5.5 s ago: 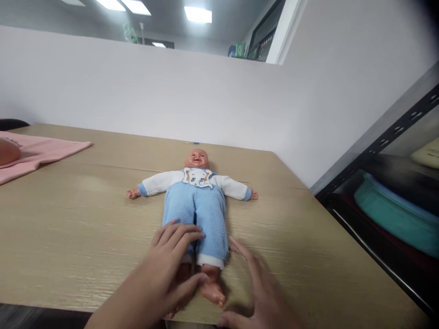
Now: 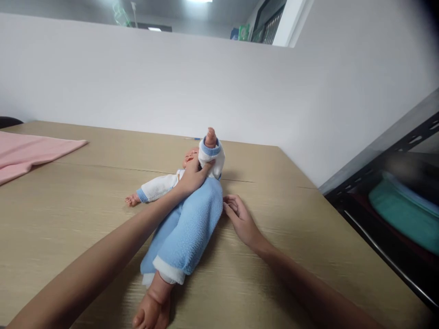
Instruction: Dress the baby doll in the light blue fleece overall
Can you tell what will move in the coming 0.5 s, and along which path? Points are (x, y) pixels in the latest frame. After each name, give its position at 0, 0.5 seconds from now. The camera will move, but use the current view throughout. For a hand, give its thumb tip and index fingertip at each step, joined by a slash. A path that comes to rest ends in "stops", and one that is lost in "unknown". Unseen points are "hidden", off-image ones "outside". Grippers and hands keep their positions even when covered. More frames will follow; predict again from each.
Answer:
left hand: (213, 159)/(212, 154) (230, 182)/(232, 174)
right hand: (223, 203)/(222, 201) (251, 184)/(234, 187)

